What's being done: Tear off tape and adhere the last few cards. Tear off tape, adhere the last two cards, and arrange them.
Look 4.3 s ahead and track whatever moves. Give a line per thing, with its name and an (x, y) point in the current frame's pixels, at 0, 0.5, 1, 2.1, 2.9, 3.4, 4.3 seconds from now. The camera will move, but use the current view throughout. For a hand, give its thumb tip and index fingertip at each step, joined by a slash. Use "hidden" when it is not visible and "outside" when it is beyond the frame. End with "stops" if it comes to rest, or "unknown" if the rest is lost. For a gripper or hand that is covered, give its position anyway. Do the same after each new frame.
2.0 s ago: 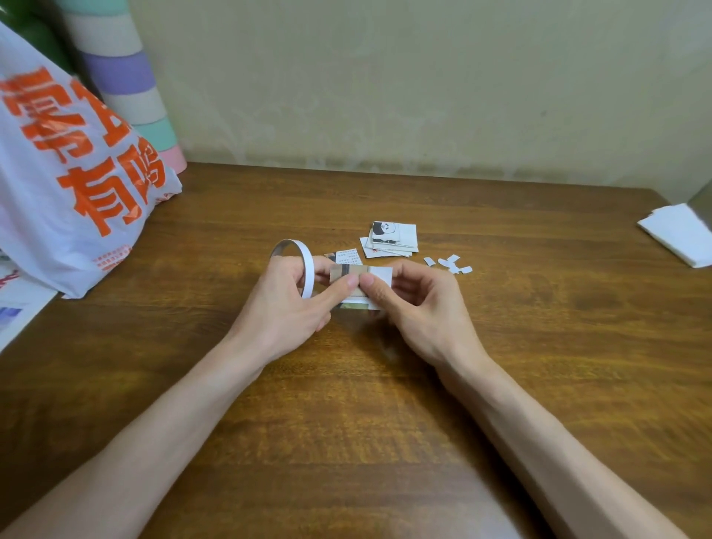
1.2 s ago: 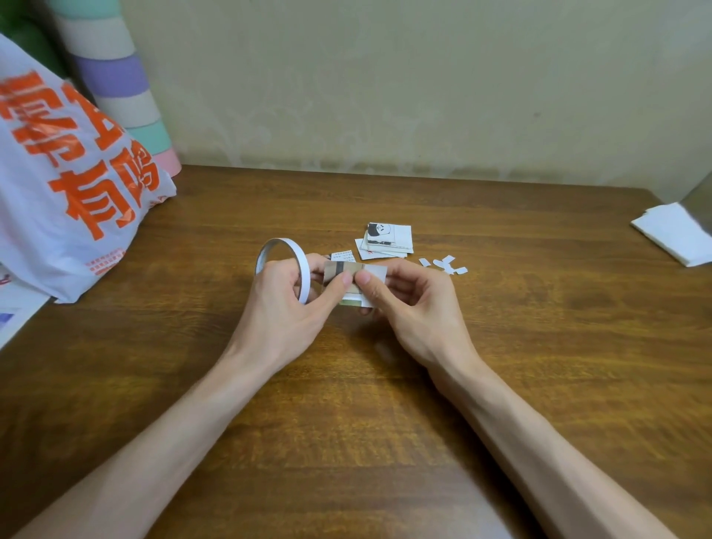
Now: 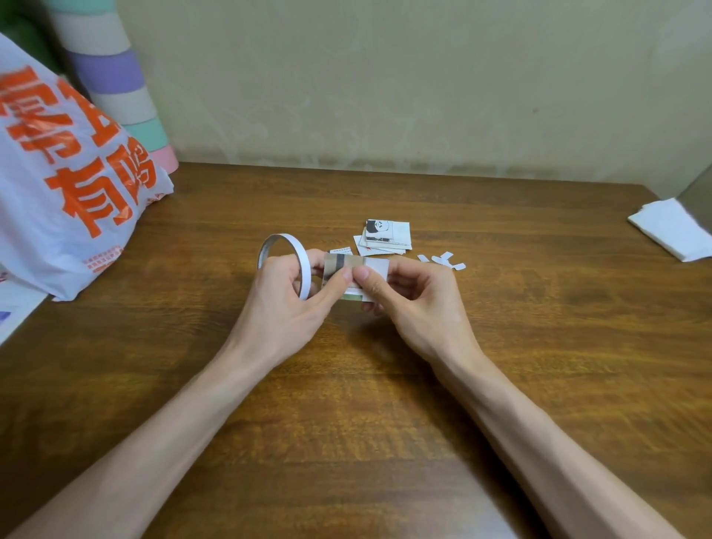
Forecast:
white tape roll: (284, 266) (284, 267) (281, 262) (306, 247) (325, 239) (328, 248) (316, 246)
brown and white picture card: (355, 277) (358, 275) (352, 271) (399, 220) (389, 224) (381, 227) (381, 227)
left hand: (347, 271)/(353, 265) (349, 267)/(356, 271) (343, 264)/(349, 261) (336, 255)/(337, 275) (342, 262)/(340, 296) (339, 256)/(347, 278) (338, 261)/(339, 286)
right hand: (363, 271)/(358, 280) (365, 269)/(359, 280) (360, 275)/(356, 273) (406, 211)/(404, 225) (355, 245)/(352, 224) (361, 259)/(358, 254) (351, 269)/(352, 250)

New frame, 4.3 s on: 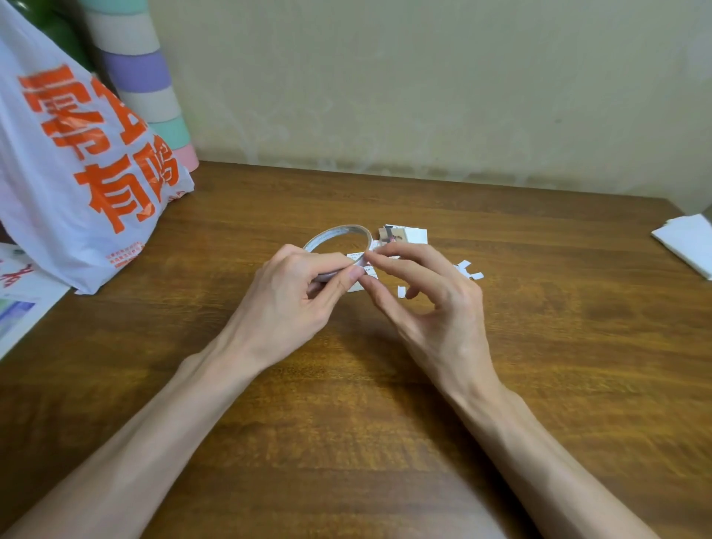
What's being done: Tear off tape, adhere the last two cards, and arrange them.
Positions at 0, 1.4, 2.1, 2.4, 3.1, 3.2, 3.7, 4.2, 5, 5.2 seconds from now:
white tape roll: (337, 250) (361, 278) (296, 252) (283, 248) (278, 246) (290, 251) (308, 261) (319, 268) stops
small piece of double-sided tape: hidden (380, 250) (372, 262) (367, 264) (357, 252) (362, 255) (374, 266) (382, 265) stops
left hand: (359, 267)/(358, 291) (392, 286)/(403, 323) (368, 258)/(371, 254) (362, 261)/(360, 259) (352, 248)/(349, 254) (356, 250)/(357, 257) (359, 271)/(373, 268) (363, 280)/(382, 263) (368, 280)/(387, 265) (369, 283)/(391, 266)
right hand: (371, 275)/(373, 255) (388, 259)/(380, 258) (388, 293)/(373, 265) (387, 297)/(365, 270) (356, 291)/(379, 227) (377, 272)/(381, 240) (384, 271)/(390, 274) (387, 276)/(386, 273) (389, 278)/(389, 275) (393, 276)/(392, 275)

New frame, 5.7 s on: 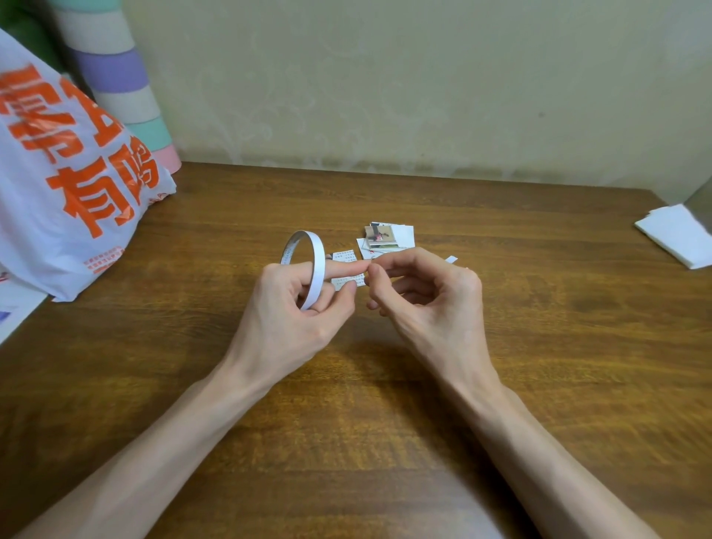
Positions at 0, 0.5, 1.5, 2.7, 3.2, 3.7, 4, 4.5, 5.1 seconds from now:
white tape roll: (303, 268) (303, 268) (300, 267) (301, 267) (300, 267) (300, 267) (281, 258) (287, 264) (301, 269)
small piece of double-sided tape: (368, 263) (368, 263) (370, 265) (369, 264) (369, 264) (369, 264) (355, 260) (352, 265) (359, 262)
left hand: (353, 282)/(374, 264) (352, 284)/(372, 264) (350, 283)/(372, 266) (348, 284)/(371, 269) (348, 283)/(371, 268) (348, 283)/(369, 268) (350, 262)/(350, 265) (344, 263)/(348, 268) (341, 281)/(362, 259)

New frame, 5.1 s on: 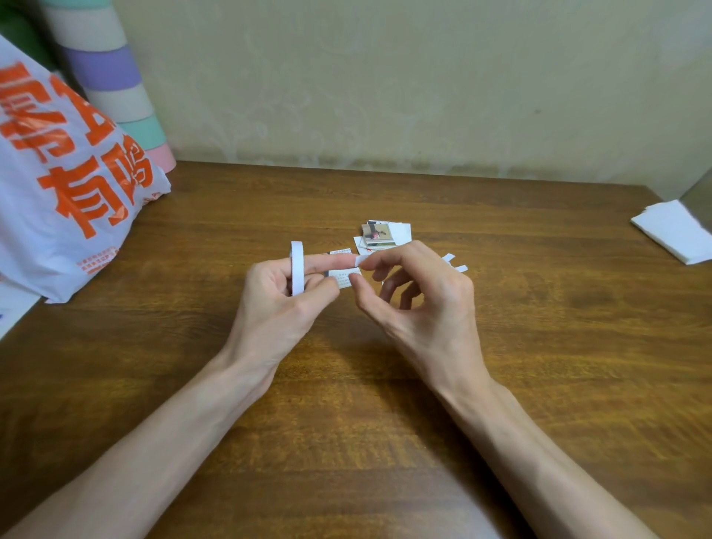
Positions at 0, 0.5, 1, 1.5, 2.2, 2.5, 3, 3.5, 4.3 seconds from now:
white tape roll: (297, 268) (299, 270) (301, 271) (299, 270) (288, 267) (275, 262) (283, 264) (289, 266) (292, 267)
small piece of double-sided tape: (356, 260) (360, 262) (362, 264) (363, 261) (353, 270) (344, 272) (355, 266) (362, 261) (364, 262)
left hand: (338, 280)/(359, 257) (333, 284)/(360, 263) (334, 288)/(363, 264) (333, 285)/(363, 263) (334, 274)/(353, 272) (339, 261)/(339, 269) (333, 275)/(355, 265) (338, 279)/(363, 262) (338, 278)/(362, 261)
right hand: (361, 276)/(370, 270) (370, 273)/(369, 271) (369, 274)/(370, 274) (369, 271)/(370, 274) (351, 282)/(362, 280) (353, 280)/(357, 280) (359, 275)/(364, 277) (366, 272)/(367, 274) (369, 275)/(367, 271)

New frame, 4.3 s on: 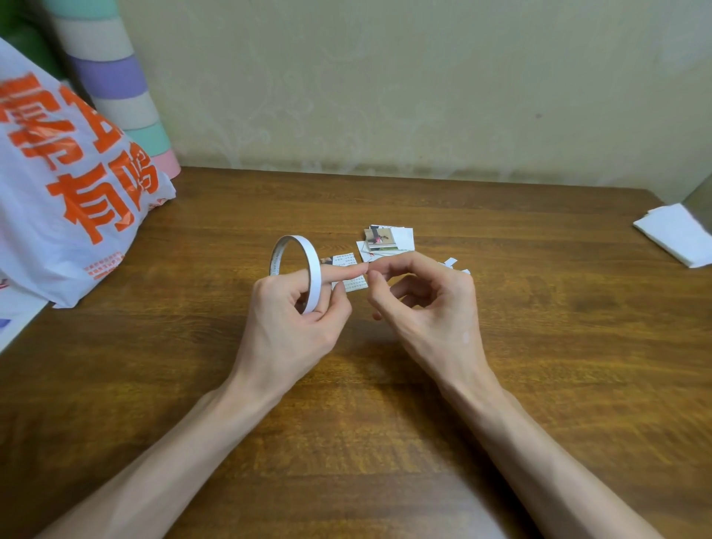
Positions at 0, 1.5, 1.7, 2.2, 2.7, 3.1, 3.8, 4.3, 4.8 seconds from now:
white tape roll: (296, 272) (290, 269) (293, 272) (289, 271) (288, 272) (287, 270) (285, 270) (262, 258) (264, 259)
small piece of double-sided tape: (367, 267) (357, 263) (357, 265) (352, 265) (351, 266) (350, 266) (348, 264) (323, 246) (326, 247)
white tape backing strip: hidden (370, 266) (373, 269) (410, 262) (435, 270) hidden hidden hidden hidden
left hand: (341, 283)/(366, 266) (333, 274)/(357, 264) (336, 277)/(359, 266) (331, 277)/(351, 268) (329, 278)/(351, 270) (331, 276)/(351, 268) (327, 274)/(347, 269) (304, 261)/(324, 246) (307, 262)/(326, 248)
right hand: (372, 280)/(370, 276) (381, 279)/(387, 284) (386, 278)/(391, 283) (422, 276)/(421, 270) (435, 267)/(447, 268) (392, 283)/(408, 259) (432, 270)/(417, 259) (349, 299)/(354, 289) (348, 289)/(355, 290)

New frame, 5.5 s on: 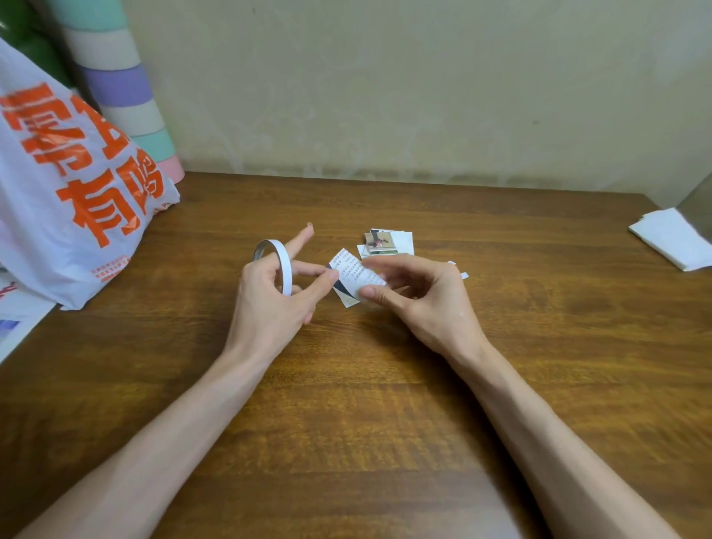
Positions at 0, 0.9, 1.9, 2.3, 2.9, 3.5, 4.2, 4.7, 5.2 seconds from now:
white tape roll: (274, 268) (297, 266) (300, 269) (300, 269) (303, 270) (308, 280) (289, 284) stops
text card with dark corner: (356, 275) (368, 338) (368, 338) (368, 338) (368, 338) (368, 338) (364, 330) (361, 324) (361, 323)
small piece of double-sided tape: (310, 227) (352, 271) (359, 270) (357, 271) (364, 271) (366, 270) (373, 267) (358, 302) (358, 307)
left hand: (335, 273)/(331, 275) (328, 280)/(349, 280) (334, 279)/(357, 276) (334, 279)/(357, 275) (337, 280)/(362, 274) (350, 293)/(365, 297) (359, 336)/(350, 315) (356, 333)/(349, 304) (356, 335)/(347, 305)
right hand: (364, 292)/(367, 266) (369, 298)/(365, 279) (377, 277)/(368, 269) (377, 289)/(362, 277) (377, 275)/(371, 280) (377, 269)/(374, 275) (387, 264)/(379, 275) (369, 288)/(366, 316) (368, 296)/(365, 321)

